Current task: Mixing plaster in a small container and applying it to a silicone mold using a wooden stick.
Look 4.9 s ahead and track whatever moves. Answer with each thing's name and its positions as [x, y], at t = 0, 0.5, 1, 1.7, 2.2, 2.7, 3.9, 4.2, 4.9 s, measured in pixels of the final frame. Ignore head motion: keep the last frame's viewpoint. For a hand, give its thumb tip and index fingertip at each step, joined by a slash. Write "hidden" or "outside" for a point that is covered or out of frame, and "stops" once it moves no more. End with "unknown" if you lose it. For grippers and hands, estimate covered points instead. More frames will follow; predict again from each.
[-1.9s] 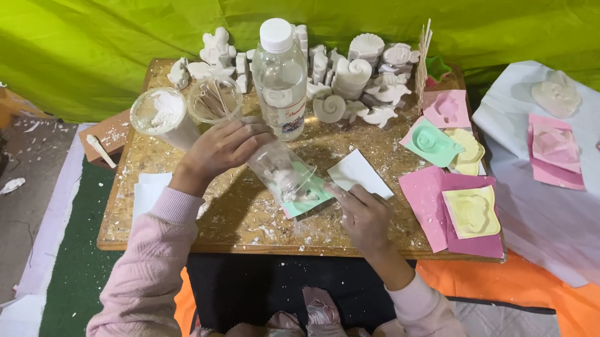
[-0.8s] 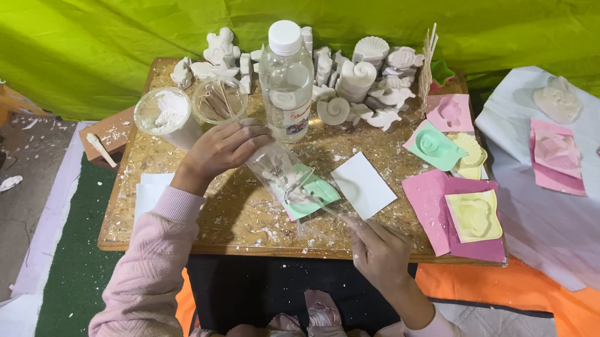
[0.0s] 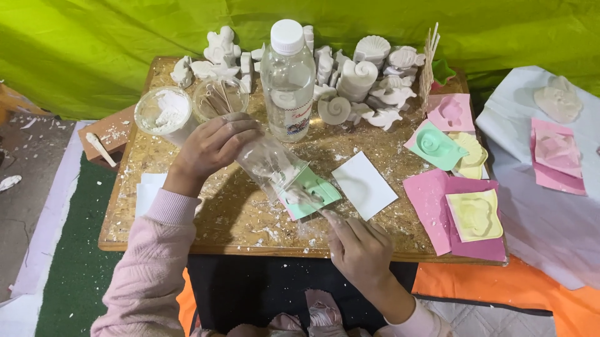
clear plastic spoon: [316, 205] [315, 203] [315, 202] [324, 211] [323, 206] [325, 210] [335, 208] stops
right hand: [335, 224]/[329, 215] [333, 221]/[330, 212] [338, 220]/[327, 208] [348, 218]/[338, 217] [340, 218]/[340, 213] [349, 218]/[341, 215] [355, 218]/[349, 214] [348, 215]/[348, 224] [352, 218]/[345, 215]

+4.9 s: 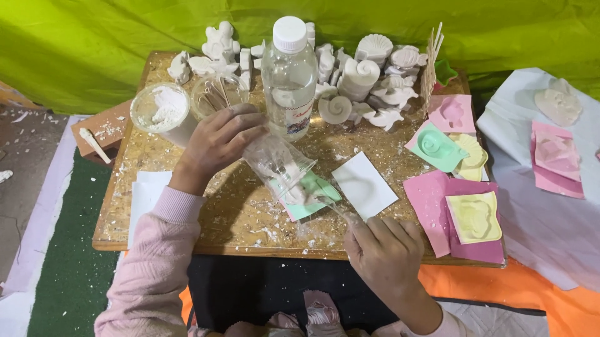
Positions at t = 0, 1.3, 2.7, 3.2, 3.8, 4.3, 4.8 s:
clear plastic spoon: [336, 209] [312, 199] [315, 197] [320, 196] [323, 205] [326, 213] [342, 213]
right hand: [354, 219]/[347, 216] [323, 207]/[325, 206] [326, 204]/[325, 201] [337, 203]/[338, 201] [339, 210]/[338, 208] [346, 223]/[352, 229] [366, 221]/[358, 221]

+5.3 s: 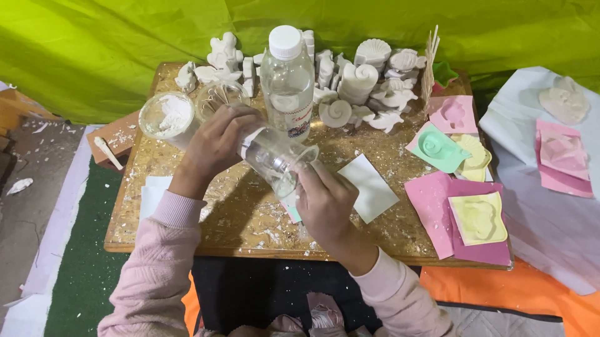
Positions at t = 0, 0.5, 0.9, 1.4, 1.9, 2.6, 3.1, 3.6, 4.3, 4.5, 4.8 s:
clear plastic mixing cup: [277, 159] [280, 156] [279, 157] [279, 154] [280, 159] [281, 164] [282, 166] [280, 168] [283, 174] [281, 172] [284, 177]
clear plastic spoon: [288, 166] [292, 162] [290, 172] [286, 168] [289, 164] [298, 176] [297, 179] [300, 180] [307, 187] [311, 190] [308, 173]
left hand: [263, 132]/[261, 120] [271, 131]/[266, 118] [267, 133]/[264, 122] [258, 134]/[261, 122] [254, 127]/[262, 125] [263, 131]/[272, 128] [262, 128]/[270, 129] [256, 129]/[264, 129] [263, 138]/[273, 135] stops
right hand: [298, 166]/[296, 172] [313, 171]/[303, 172] [304, 170]/[289, 172] [303, 153]/[306, 169] [308, 172]/[304, 181] [306, 174]/[302, 182] [307, 185]/[305, 193] [326, 190]/[312, 184] [318, 191]/[312, 194] [338, 199]/[323, 198] [327, 185]/[318, 186]

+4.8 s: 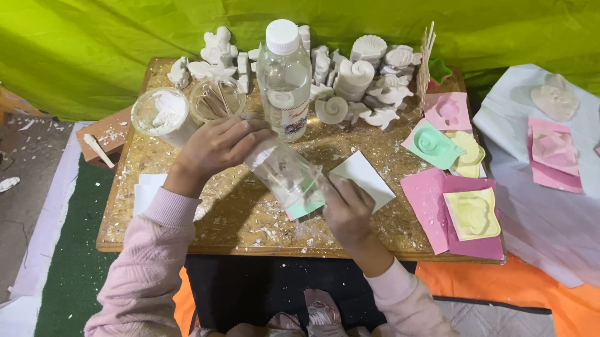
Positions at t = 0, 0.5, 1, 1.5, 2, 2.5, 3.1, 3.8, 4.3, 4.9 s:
clear plastic mixing cup: [282, 172] [281, 173] [285, 180] [283, 180] [283, 178] [280, 177] [270, 168] [242, 152] [256, 179] [239, 167]
clear plastic spoon: [306, 168] [316, 187] [320, 193] [315, 188] [323, 189] [325, 194] [319, 202] [322, 196] [324, 196] [325, 192]
left hand: [265, 132]/[272, 132] [265, 135]/[274, 136] [267, 142]/[274, 143] [270, 142]/[276, 143] [267, 143]/[273, 144] [263, 144]/[272, 143] [252, 138]/[258, 134] [246, 162]/[216, 132] [258, 197]/[239, 156] [257, 193]/[244, 157]
right hand: [325, 180]/[316, 181] [351, 196]/[336, 194] [356, 202]/[335, 199] [347, 197]/[328, 196] [348, 201]/[335, 198] [355, 207]/[342, 205] [358, 210]/[335, 205] [348, 205]/[342, 197] [360, 196]/[349, 197] [359, 194]/[352, 197]

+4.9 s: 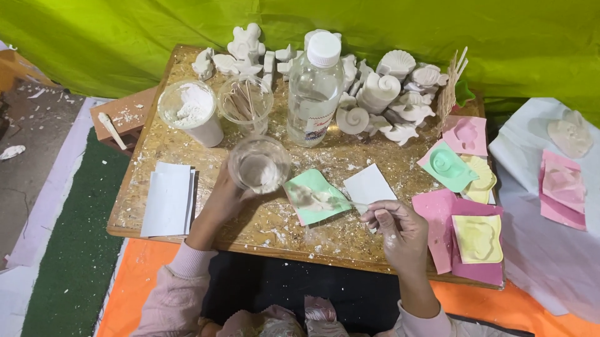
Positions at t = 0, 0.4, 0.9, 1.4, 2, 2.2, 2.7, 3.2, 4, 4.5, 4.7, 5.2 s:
clear plastic mixing cup: [259, 167] [249, 159] stops
clear plastic spoon: [343, 202] [337, 198] [334, 206] [330, 203] [324, 186] [327, 182] [319, 185] [334, 186] [329, 195] [337, 197] [346, 192] [344, 194]
left hand: [272, 194]/[263, 157] [264, 204]/[226, 163] [286, 215]/[280, 202] [285, 199]/[285, 192] [286, 194]/[287, 200] [287, 195]/[287, 200] [286, 194]/[287, 201] [285, 195]/[287, 202] [295, 213]/[297, 224] stops
right hand: [377, 209]/[369, 210] [376, 204]/[361, 206] [365, 216]/[351, 219] [366, 208]/[348, 211] [354, 178]/[340, 185] [359, 175]/[345, 184] [349, 170]/[337, 180] [369, 175]/[355, 184] [360, 184]/[346, 196] [373, 186]/[358, 197] [384, 184]/[368, 192] [390, 184]/[370, 191]

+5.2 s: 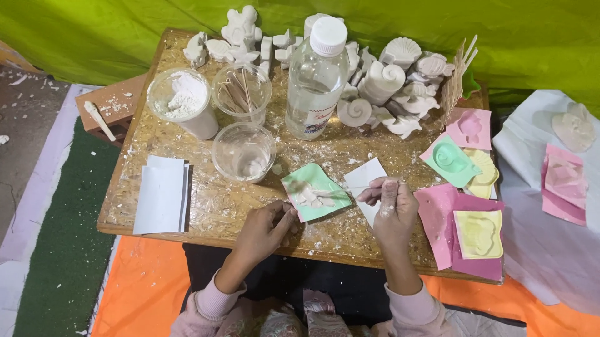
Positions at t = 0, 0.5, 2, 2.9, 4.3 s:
clear plastic spoon: [344, 191] [339, 195] [362, 197] [338, 190] [354, 193]
right hand: [392, 180]/[371, 188] [385, 180]/[365, 191] [412, 193]/[391, 198] [377, 170]/[359, 182] [398, 171]/[378, 185]

